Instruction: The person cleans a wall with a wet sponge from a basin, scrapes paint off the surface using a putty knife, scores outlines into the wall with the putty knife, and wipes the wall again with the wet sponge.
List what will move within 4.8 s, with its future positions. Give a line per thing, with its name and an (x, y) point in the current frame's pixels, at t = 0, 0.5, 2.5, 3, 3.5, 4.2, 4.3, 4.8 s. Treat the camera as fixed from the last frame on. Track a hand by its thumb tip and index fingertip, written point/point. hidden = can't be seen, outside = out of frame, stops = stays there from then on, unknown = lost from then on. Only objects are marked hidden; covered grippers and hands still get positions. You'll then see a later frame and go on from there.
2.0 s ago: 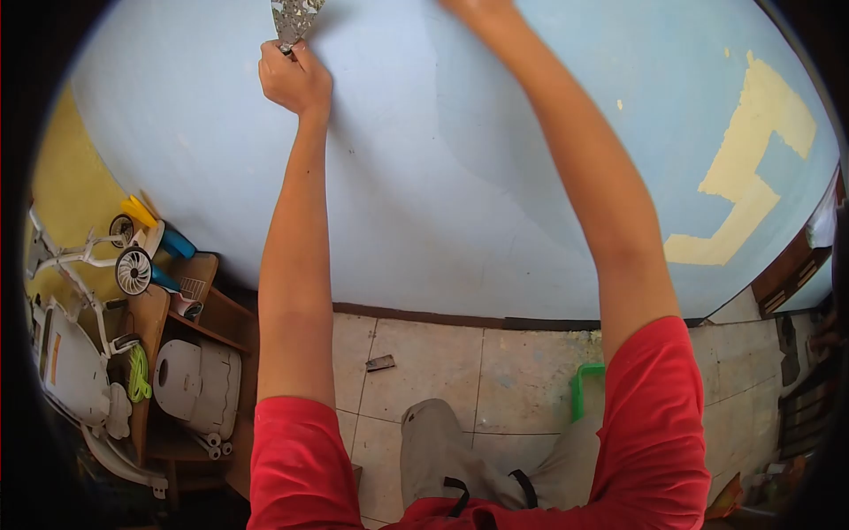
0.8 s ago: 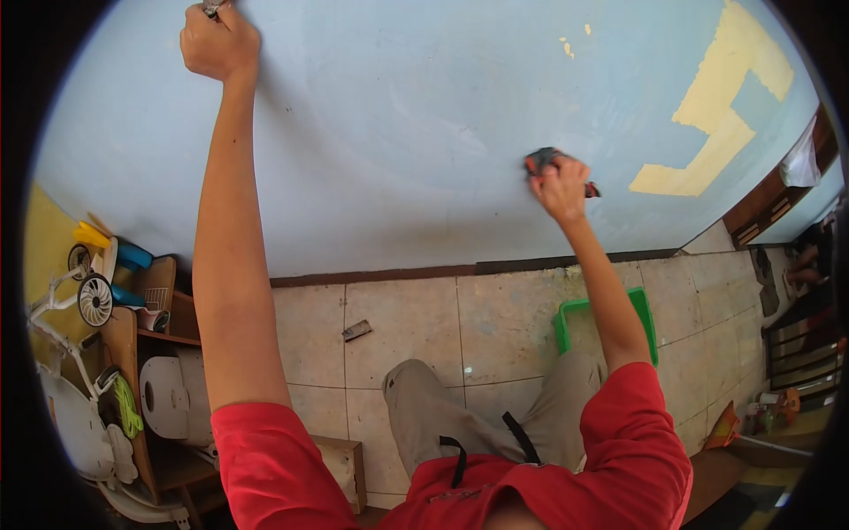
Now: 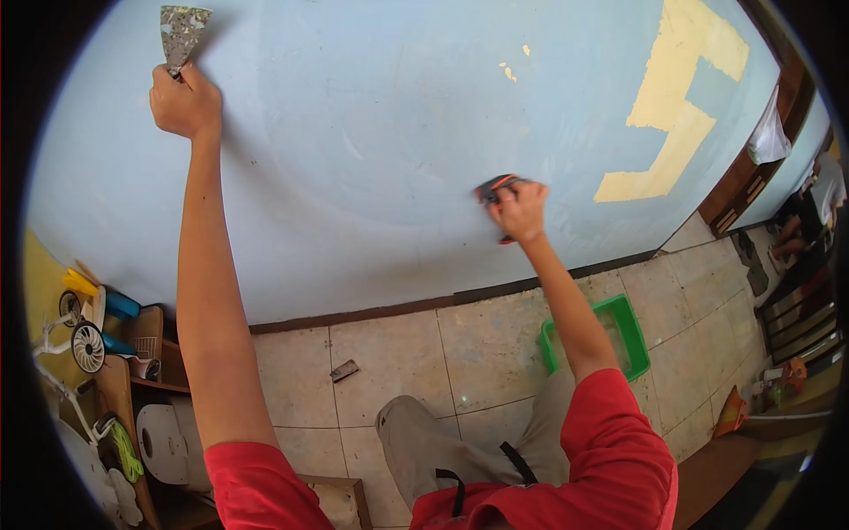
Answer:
paint-flecked putty knife with wooden handle: (178, 56) hidden hidden hidden hidden (160, 72) (158, 70) (284, 261)
dark gray and orange sponge cloth: (501, 192) hidden hidden hidden (456, 234) outside (273, 68) (466, 415)

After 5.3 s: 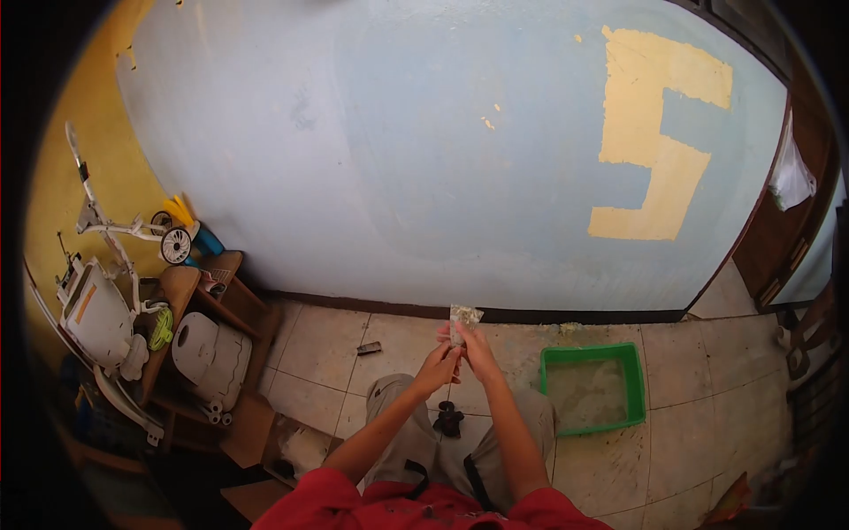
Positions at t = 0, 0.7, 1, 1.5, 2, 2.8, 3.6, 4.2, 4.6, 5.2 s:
paint-flecked putty knife with wooden handle: (460, 333) (481, 50) (461, 52) (470, 53) (481, 50) (512, 18) (474, 266) (504, 55) (497, 54) (498, 68)
left hand: (456, 346)/(459, 349) (338, 70)/(336, 67) stops
right hand: (464, 319)/(448, 325) (477, 58)/(491, 69) (458, 54)/(476, 54) (471, 54)/(487, 51) (476, 47)/(492, 40) (504, 15)/(524, 17) (463, 259)/(472, 263) (500, 41)/(523, 81) (492, 42)/(525, 77) (496, 54)/(521, 92)

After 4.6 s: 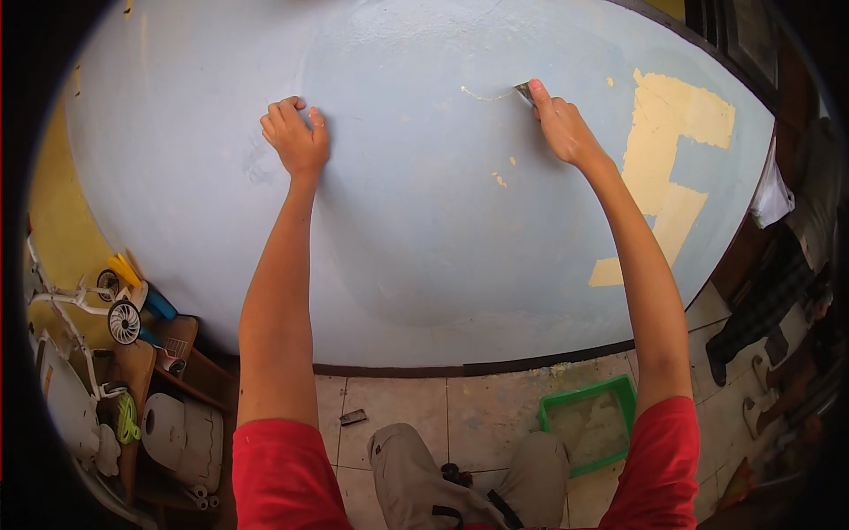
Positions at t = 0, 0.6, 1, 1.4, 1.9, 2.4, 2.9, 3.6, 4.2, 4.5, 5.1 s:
paint-flecked putty knife with wooden handle: (529, 97) (528, 115) (517, 121) (473, 107) (468, 110) (469, 107) (468, 121) (539, 118) (550, 128) (583, 126) (505, 161)
right hand: (530, 82)/(557, 128) (531, 98)/(551, 146) (525, 92)/(524, 144) (478, 87)/(492, 137) (474, 93)/(481, 142) (478, 92)/(471, 140) (474, 108)/(482, 157) (538, 105)/(555, 143) (544, 122)/(580, 154) (579, 120)/(618, 146) (523, 123)/(502, 169)

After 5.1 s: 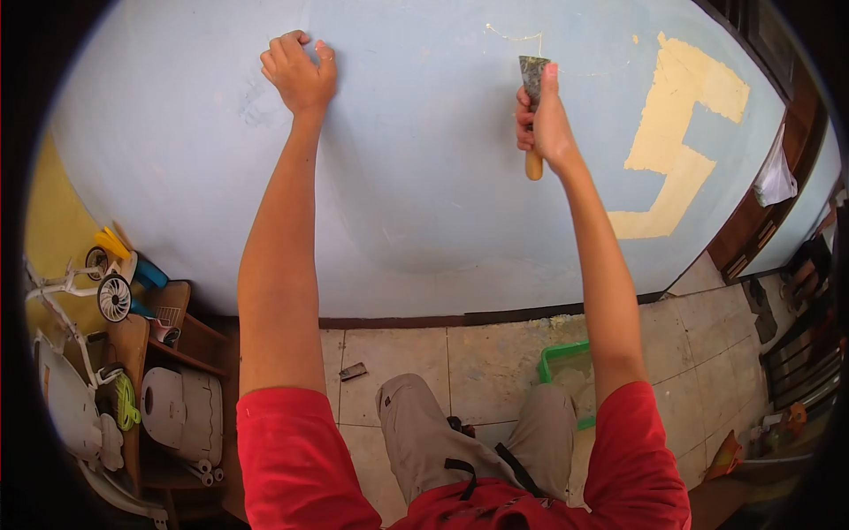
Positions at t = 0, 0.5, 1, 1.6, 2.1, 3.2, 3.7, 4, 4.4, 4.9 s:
paint-flecked putty knife with wooden handle: (533, 101) (485, 88) (450, 83) (353, 114) (396, 53) (644, 175) (644, 136) (649, 85) (433, 33) (413, 40)
left hand: (323, 43)/(307, 37) (326, 46)/(312, 38) (300, 89)/(298, 72) (294, 81)/(287, 70) (298, 77)/(288, 69) stops
right hand: (555, 64)/(528, 108) (515, 62)/(478, 100) (485, 67)/(436, 91) (411, 61)/(371, 97) (368, 54)/(412, 92) (665, 148)/(635, 172) (641, 126)/(640, 133) (643, 78)/(646, 86) (429, 41)/(447, 39) (413, 46)/(436, 50)

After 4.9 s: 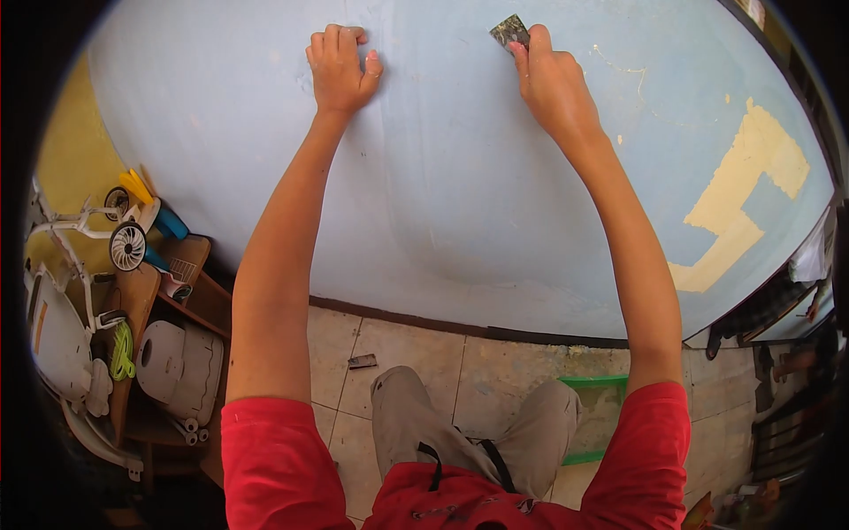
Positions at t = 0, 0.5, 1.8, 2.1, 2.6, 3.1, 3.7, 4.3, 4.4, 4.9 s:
paint-flecked putty knife with wooden handle: (516, 41) (639, 172) (719, 193) (661, 248) (553, 92) (513, 38) (516, 171) (531, 113) (516, 73) (466, 102)
right hand: (515, 48)/(538, 59) (632, 163)/(636, 173) (714, 187)/(714, 202) (659, 244)/(656, 253) (545, 92)/(557, 104) (509, 43)/(521, 51) (514, 178)/(532, 185) (522, 117)/(538, 122) (509, 78)/(526, 83) (457, 110)/(481, 119)

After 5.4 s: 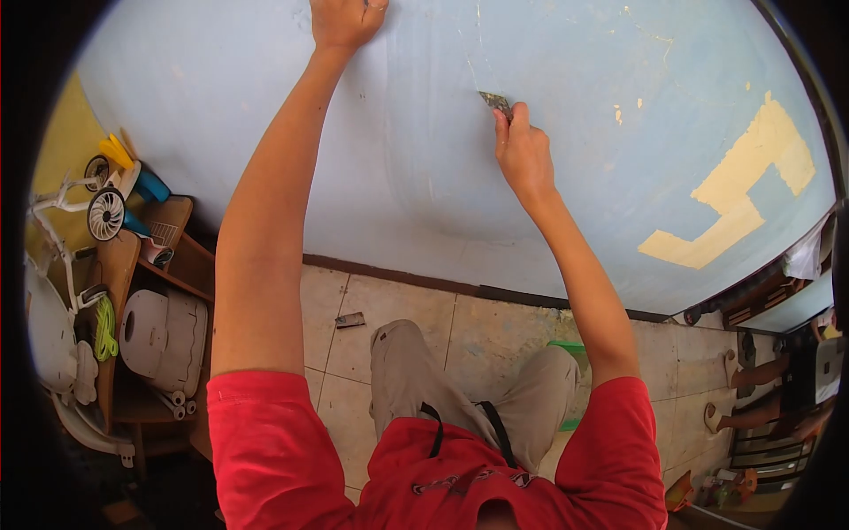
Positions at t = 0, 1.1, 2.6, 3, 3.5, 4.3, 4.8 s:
paint-flecked putty knife with wooden handle: (503, 109) (521, 138) (529, 133) (548, 141) (557, 158) (643, 203) (633, 193)
right hand: (494, 113)/(512, 125) (536, 144)/(529, 135) (548, 134)/(542, 130) (557, 149)/(558, 144) (555, 162)/(566, 174) (644, 204)/(651, 210) (649, 201)/(642, 194)

